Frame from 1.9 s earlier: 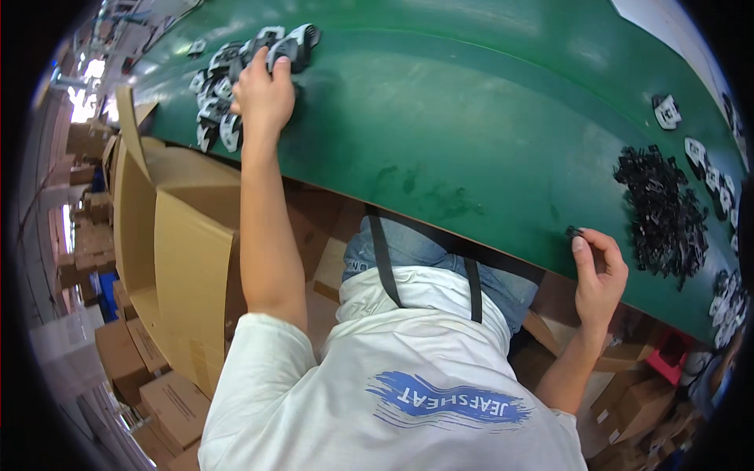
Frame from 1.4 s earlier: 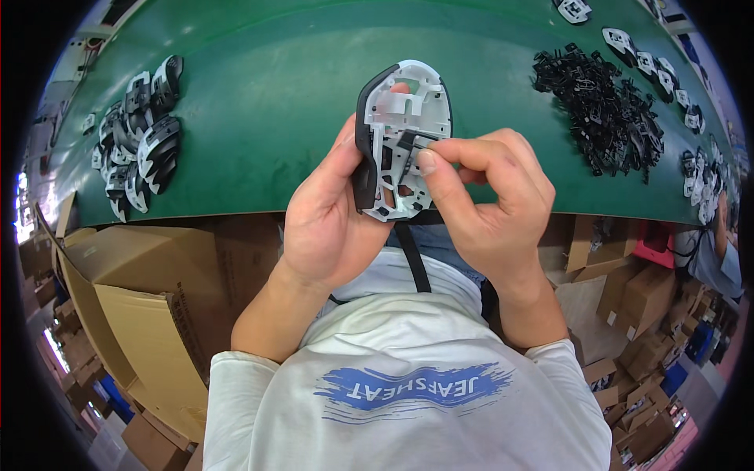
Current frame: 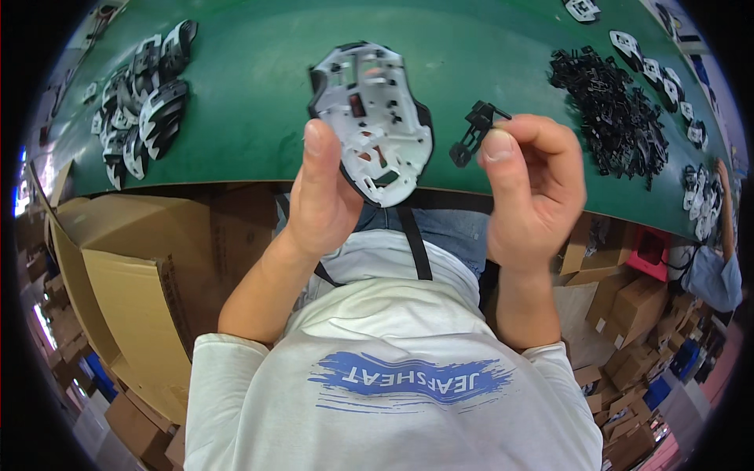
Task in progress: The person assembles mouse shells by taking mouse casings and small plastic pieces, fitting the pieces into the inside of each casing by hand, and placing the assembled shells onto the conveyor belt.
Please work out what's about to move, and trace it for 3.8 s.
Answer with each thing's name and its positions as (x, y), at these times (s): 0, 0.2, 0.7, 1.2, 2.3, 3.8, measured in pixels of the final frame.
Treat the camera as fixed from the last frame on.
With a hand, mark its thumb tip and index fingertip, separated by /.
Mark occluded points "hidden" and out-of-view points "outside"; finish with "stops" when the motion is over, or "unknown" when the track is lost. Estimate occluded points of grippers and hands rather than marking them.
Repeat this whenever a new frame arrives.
black and white mouse shell: (371, 122) (399, 151) (429, 173) (440, 183) (451, 189) (474, 274)
small black plastic piece: (475, 132) (406, 156) (434, 171) (431, 171) (444, 182) hidden
left hand: (295, 125)/(372, 71) (334, 139)/(426, 111) (355, 130)/(460, 140) (405, 144)/(462, 153) (387, 134)/(469, 143) (450, 335)/(465, 292)
right hand: (480, 140)/(494, 131) (427, 159)/(439, 160) (453, 174)/(467, 178) (456, 184)/(464, 185) (470, 191)/(514, 120) (490, 273)/(521, 248)

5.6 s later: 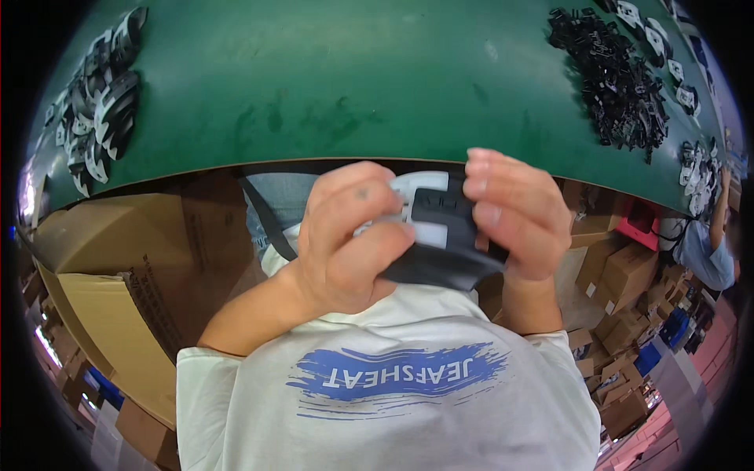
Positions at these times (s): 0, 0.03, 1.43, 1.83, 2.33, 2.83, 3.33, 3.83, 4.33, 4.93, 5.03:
black and white mouse shell: (434, 230) (432, 237) (402, 126) (345, 157) (83, 366) hidden hidden hidden hidden hidden hidden
small black plastic piece: hidden hidden (397, 132) (350, 153) hidden hidden hidden hidden hidden hidden hidden
black and white mouse shell: hidden hidden hidden hidden outside outside outside (410, 5) (417, 8) (417, 94) (422, 96)
small black plastic piece: hidden hidden hidden hidden hidden hidden hidden (577, 51) (418, 101) (407, 83) (411, 87)
small black plastic piece: hidden hidden hidden hidden hidden (593, 100) (564, 59) (541, 58) stops
left hand: (411, 233)/(407, 223) (417, 239)/(401, 237) (378, 151)/(367, 114) (337, 181)/(322, 125) (86, 371)/(83, 368) unknown
right hand: (454, 212)/(467, 197) (453, 223)/(469, 210) (397, 159)/(419, 82) (371, 207)/(396, 81) (593, 121)/(603, 115) (584, 107)/(589, 109) (565, 78)/(573, 63) (575, 58)/(587, 53) (421, 118)/(437, 103) (438, 94)/(463, 80) (442, 96)/(458, 93)

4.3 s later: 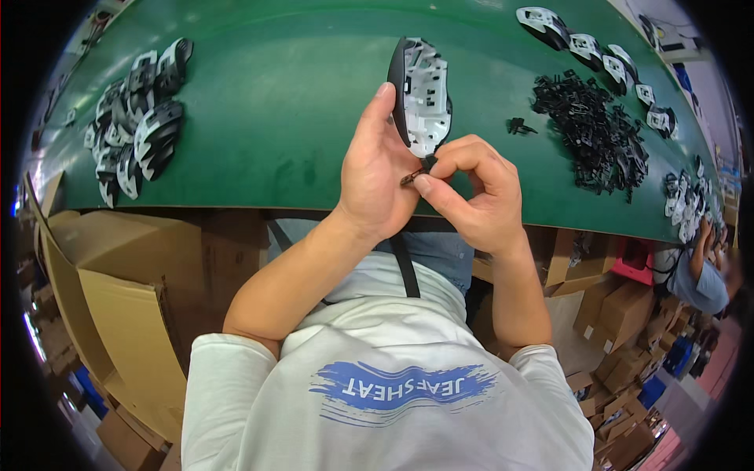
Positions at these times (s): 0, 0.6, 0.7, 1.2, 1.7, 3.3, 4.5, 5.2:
black and white mouse shell: (421, 97) (419, 166) (423, 167) (434, 189) (414, 186) hidden hidden hidden
small black plastic piece: (419, 172) (412, 161) (415, 164) (430, 185) (416, 186) hidden hidden hidden
black and white mouse shell: (542, 26) (542, 26) (542, 26) (542, 26) (542, 26) (542, 26) (449, 157) (459, 168)
small black plastic piece: (520, 126) (520, 126) (520, 126) (520, 126) (520, 126) (511, 166) (452, 150) (458, 166)
left hand: (380, 89)/(420, 84) (359, 166)/(408, 132) (374, 169)/(415, 138) (378, 180)/(423, 148) (402, 202)/(406, 156) outside (407, 133)/(463, 119) (433, 152)/(472, 132)
right hand: (422, 184)/(433, 173) (434, 168)/(450, 160) (437, 169)/(447, 169) (463, 173)/(489, 133) (426, 206)/(439, 145) (510, 176)/(512, 158) (464, 159)/(487, 156) (471, 172)/(486, 162)

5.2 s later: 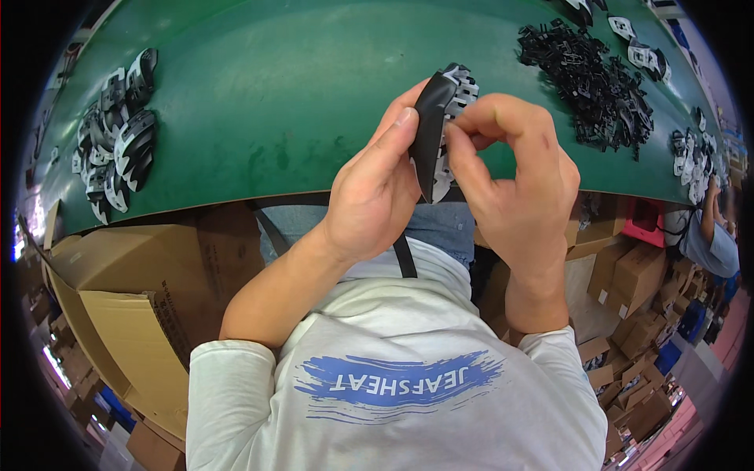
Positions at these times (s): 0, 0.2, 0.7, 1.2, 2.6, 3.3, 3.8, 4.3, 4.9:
black and white mouse shell: (442, 130) (442, 135) (445, 151) (447, 162) (367, 175) (182, 260) (88, 389) hidden hidden
small black plastic piece: (438, 126) (440, 131) (447, 143) (444, 156) (370, 170) (190, 244) hidden hidden hidden
small black plastic piece: hidden hidden hidden hidden hidden hidden hidden (501, 45) (500, 67)
left hand: (407, 114)/(452, 89) (393, 115)/(445, 92) (404, 124)/(458, 106) (389, 127)/(452, 112) (357, 184)/(352, 142) (200, 288)/(213, 204) (94, 393)/(84, 375) unknown
right hand: (455, 132)/(469, 118) (451, 139)/(473, 123) (457, 139)/(474, 120) (477, 147)/(497, 90) (387, 212)/(404, 111) (555, 76)/(567, 59) (525, 78)/(525, 67) (507, 51)/(517, 41) (503, 77)/(508, 70)

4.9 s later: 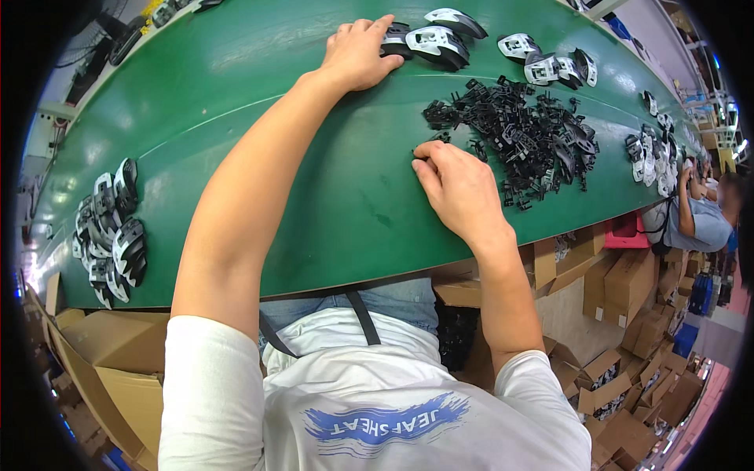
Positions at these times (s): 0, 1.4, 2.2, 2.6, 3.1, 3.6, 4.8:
black and white mouse shell: (394, 41) (313, 248) (334, 257) (333, 270) (326, 252) (324, 253) hidden
small black plastic piece: (417, 154) (319, 245) (330, 250) (331, 267) (322, 256) (321, 256) hidden
left hand: (396, 59)/(383, 18) (265, 246)/(314, 206) (295, 255)/(337, 213) (281, 254)/(338, 230) (319, 276)/(317, 234) (313, 273)/(307, 238) (114, 414)/(106, 410)
right hand: (420, 164)/(424, 154) (333, 244)/(332, 237) (342, 253)/(341, 246) (350, 256)/(351, 213) (340, 278)/(337, 214) (338, 271)/(326, 217) (455, 136)/(465, 130)

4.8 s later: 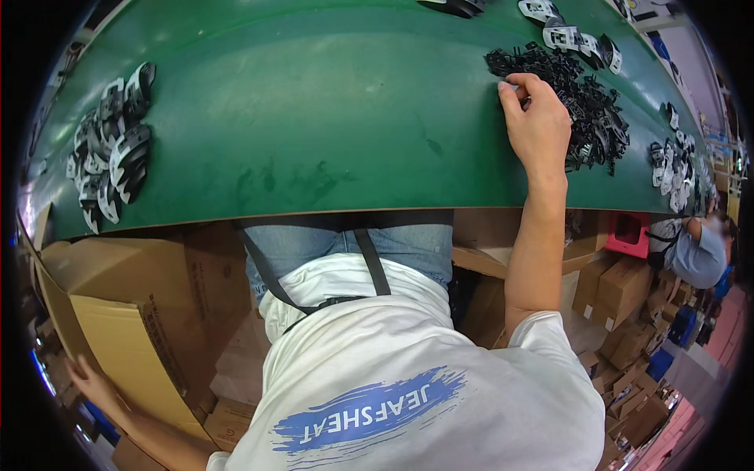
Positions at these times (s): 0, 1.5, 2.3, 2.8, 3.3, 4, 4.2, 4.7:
black and white mouse shell: (451, 6) (373, 68) (394, 148) (384, 171) (392, 166) (389, 154) (248, 223) hidden
small black plastic piece: (507, 82) (408, 109) (391, 145) (383, 162) (392, 166) (381, 160) (256, 217) hidden
left hand: (84, 368)/(77, 363) (321, 22)/(387, 20) (335, 131)/(398, 107) (337, 162)/(394, 133) (375, 194)/(377, 138) (359, 174)/(359, 140) (241, 253)/(230, 206) (94, 365)/(89, 363)
right hand: (505, 87)/(513, 84) (427, 121)/(445, 88) (412, 145)/(424, 144) (400, 171)/(407, 160) (407, 177)/(426, 111) (389, 178)/(403, 111) (417, 163)/(435, 105) (508, 85)/(510, 77)

